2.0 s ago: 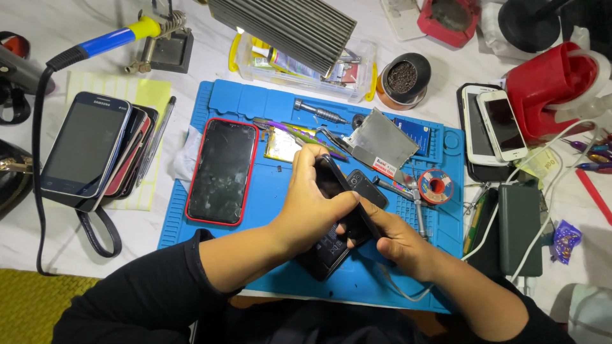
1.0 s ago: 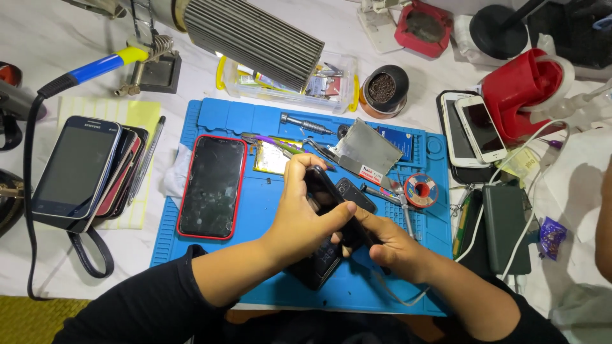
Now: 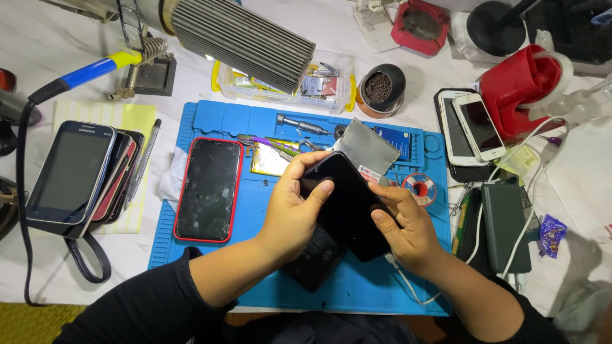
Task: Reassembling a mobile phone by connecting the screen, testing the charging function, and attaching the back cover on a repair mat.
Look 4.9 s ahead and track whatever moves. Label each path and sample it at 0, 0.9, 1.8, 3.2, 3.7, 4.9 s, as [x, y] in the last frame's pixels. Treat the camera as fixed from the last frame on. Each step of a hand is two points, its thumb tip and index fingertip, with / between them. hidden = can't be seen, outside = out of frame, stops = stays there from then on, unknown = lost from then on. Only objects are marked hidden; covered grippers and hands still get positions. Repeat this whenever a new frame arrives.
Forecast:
black smartphone with patterned back cover: [348, 205] [347, 205] [348, 204] [348, 201] [348, 199] [354, 193]
left hand: [331, 178]/[330, 150] [333, 177]/[330, 152] [333, 176]/[331, 151] [332, 175]/[329, 152] [334, 175]/[330, 150] [323, 166]/[323, 135]
right hand: [376, 211]/[370, 184] [374, 216]/[372, 191] [374, 214]/[369, 192] [377, 207]/[367, 185] [379, 205]/[369, 185] [386, 196]/[382, 175]

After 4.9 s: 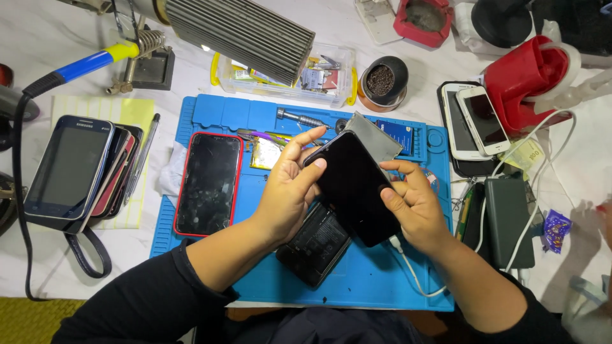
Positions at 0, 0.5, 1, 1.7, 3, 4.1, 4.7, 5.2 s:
black smartphone with patterned back cover: [355, 188] [374, 172] [374, 169] [373, 173] [381, 167] [367, 194] [366, 192] [380, 171]
left hand: [323, 160]/[324, 129] [319, 164]/[328, 129] [325, 171]/[332, 132] [317, 164]/[328, 130] [369, 213]/[374, 175] [367, 207]/[371, 157] [375, 236]/[386, 184] [379, 262]/[400, 214]
right hand: [387, 191]/[384, 169] [406, 166]/[394, 154] [412, 178]/[410, 163] [429, 179]/[404, 156] [437, 166]/[404, 144] [404, 188]/[375, 165] [413, 184]/[375, 163] [442, 168]/[400, 145]

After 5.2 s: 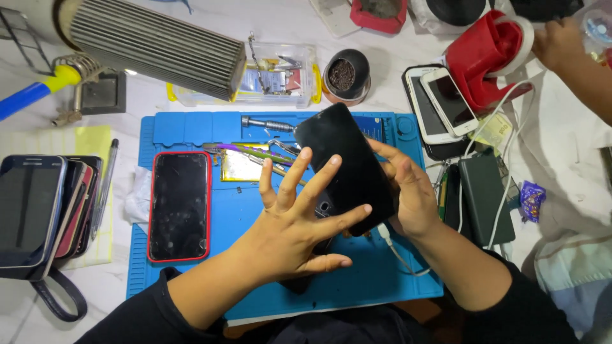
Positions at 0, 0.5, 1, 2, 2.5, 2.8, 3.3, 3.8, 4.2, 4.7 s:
black smartphone with patterned back cover: [347, 169] [348, 165] [344, 174] [340, 177] [342, 169] [355, 143] [367, 136] [353, 151] [327, 182] [314, 173]
left hand: [354, 264]/[369, 211] [328, 202]/[329, 156] [294, 163]/[286, 120] [312, 180]/[286, 122] [316, 188]/[296, 125] [313, 191]/[317, 148] [307, 181]/[306, 195] [317, 189]/[313, 145] [325, 201]/[313, 144] [313, 188]/[287, 139]
right hand: [405, 160]/[365, 139] [403, 155]/[367, 136] [399, 166]/[365, 141] [370, 185]/[350, 150] [374, 173]/[359, 139] [373, 178]/[379, 123] [388, 163]/[391, 117] [373, 186]/[382, 147] [339, 222]/[347, 193] [332, 211]/[332, 193]

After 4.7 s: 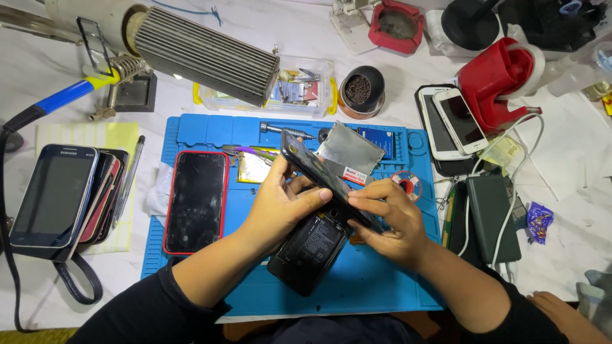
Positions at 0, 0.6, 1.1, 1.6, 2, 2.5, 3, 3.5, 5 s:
black smartphone with patterned back cover: [331, 182] [303, 164] [291, 161] [296, 172] [293, 171] [295, 170] [309, 168] [324, 154] [335, 182]
left hand: [329, 196]/[307, 148] [300, 176]/[276, 130] [293, 175]/[273, 135] [304, 198]/[293, 139] [296, 192]/[291, 141] [297, 188]/[294, 139] [312, 189]/[302, 155] [315, 183]/[317, 172] [336, 210]/[328, 169]
right hand: [346, 218]/[348, 202] [363, 198]/[358, 189] [367, 193]/[365, 204] [370, 197]/[378, 219] [369, 202]/[378, 225] [366, 205]/[375, 227] [355, 202]/[358, 203] [377, 187]/[379, 191] [373, 199]/[372, 183]

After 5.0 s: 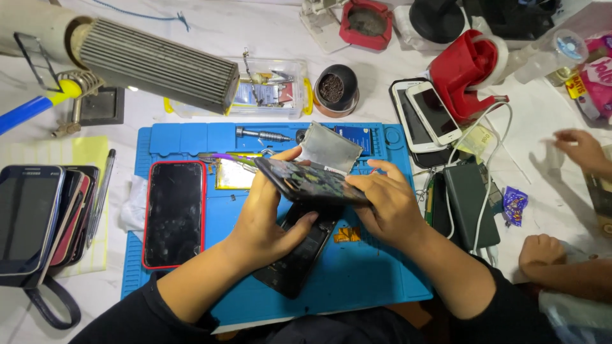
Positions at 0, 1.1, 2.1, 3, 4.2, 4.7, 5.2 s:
black smartphone with patterned back cover: [312, 183] [298, 174] [289, 194] stops
left hand: [314, 211]/[302, 171] [294, 181]/[272, 173] [301, 233]/[287, 164] [296, 241]/[288, 172] [294, 237]/[289, 174] [297, 234]/[289, 173] [299, 233]/[289, 173]
right hand: [352, 197]/[350, 181] [338, 202]/[332, 186] [339, 232]/[331, 232] [340, 239]/[334, 240] [343, 241]/[333, 241] stops

